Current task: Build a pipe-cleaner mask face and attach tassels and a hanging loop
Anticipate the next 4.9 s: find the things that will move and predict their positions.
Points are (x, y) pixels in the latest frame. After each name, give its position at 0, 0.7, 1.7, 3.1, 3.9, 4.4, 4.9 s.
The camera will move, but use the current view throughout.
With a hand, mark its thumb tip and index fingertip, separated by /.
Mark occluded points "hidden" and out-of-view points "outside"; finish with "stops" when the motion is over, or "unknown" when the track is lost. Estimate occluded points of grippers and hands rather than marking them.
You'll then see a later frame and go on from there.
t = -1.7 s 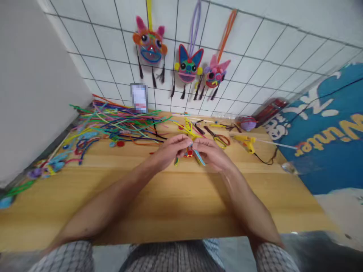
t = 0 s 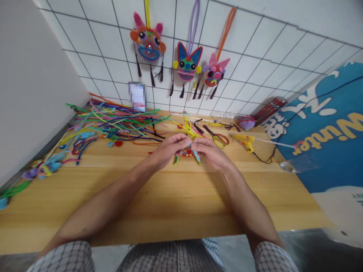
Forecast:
light blue pipe cleaner: (193, 149) (193, 150) (189, 145) (190, 143) (191, 145) (192, 143) (188, 142)

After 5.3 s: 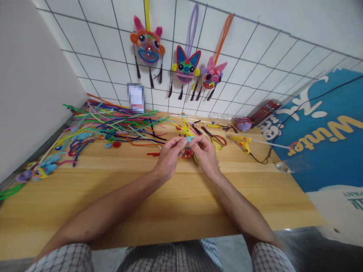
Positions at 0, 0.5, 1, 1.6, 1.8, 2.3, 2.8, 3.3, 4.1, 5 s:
right hand: (188, 141)/(192, 145) (190, 141)/(193, 141) (192, 142)/(193, 142) (193, 144)/(191, 137) (192, 144)/(189, 139) (191, 143)/(191, 139) (189, 143)/(192, 135) (191, 143)/(193, 143) (193, 147)/(190, 143) (192, 145)/(194, 139)

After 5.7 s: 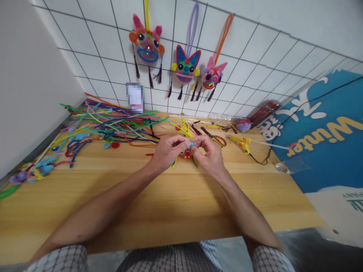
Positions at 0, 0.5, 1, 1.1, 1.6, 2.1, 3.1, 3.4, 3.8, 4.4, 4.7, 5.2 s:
light blue pipe cleaner: (192, 144) (192, 146) (194, 145) (197, 148) (208, 178) (199, 189) (193, 185) stops
left hand: (191, 144)/(191, 146) (189, 142)/(190, 147) (194, 145)/(194, 148) (197, 149)/(196, 152) (209, 183)/(204, 182) (198, 193)/(196, 193) (193, 189)/(193, 188) (193, 188)/(191, 189) stops
right hand: (193, 146)/(190, 143) (192, 146)/(190, 145) (196, 146)/(197, 141) (198, 149)/(200, 145) (208, 180)/(211, 172) (200, 191)/(201, 187) (195, 187)/(195, 186) (194, 189)/(193, 188) (194, 188)/(193, 188) (193, 187)/(193, 191) (194, 188)/(194, 193) (192, 188)/(193, 196)

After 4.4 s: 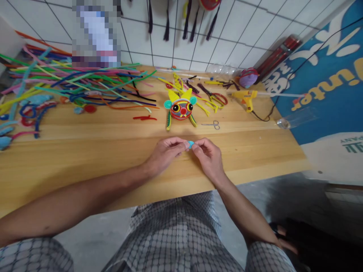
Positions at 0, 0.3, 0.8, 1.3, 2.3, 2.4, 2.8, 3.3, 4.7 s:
small silver scissors: (212, 125) (212, 125) (212, 125) (212, 125) (211, 124) (210, 125) (201, 134) (197, 145) (197, 144)
right hand: (193, 145)/(192, 150) (193, 146)/(193, 152) (191, 147)/(193, 155) (190, 148)/(193, 156) (211, 125)/(210, 124) (209, 125)/(209, 126) (204, 134)/(202, 135) (195, 146)/(194, 149) (195, 146)/(195, 148)

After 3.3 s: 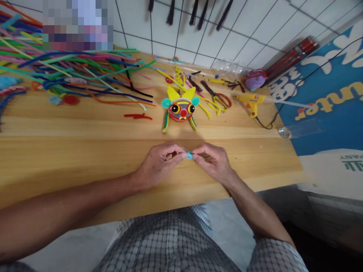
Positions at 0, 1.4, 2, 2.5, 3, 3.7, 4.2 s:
small silver scissors: (196, 154) (195, 152) (194, 154) (194, 153) (211, 134) stops

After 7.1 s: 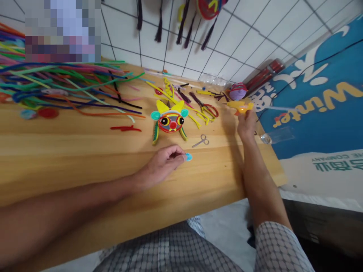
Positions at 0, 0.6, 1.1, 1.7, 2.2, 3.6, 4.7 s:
yellow hot glue gun: hidden (215, 135) (214, 139) (215, 139) (214, 138) (212, 140) (235, 122)

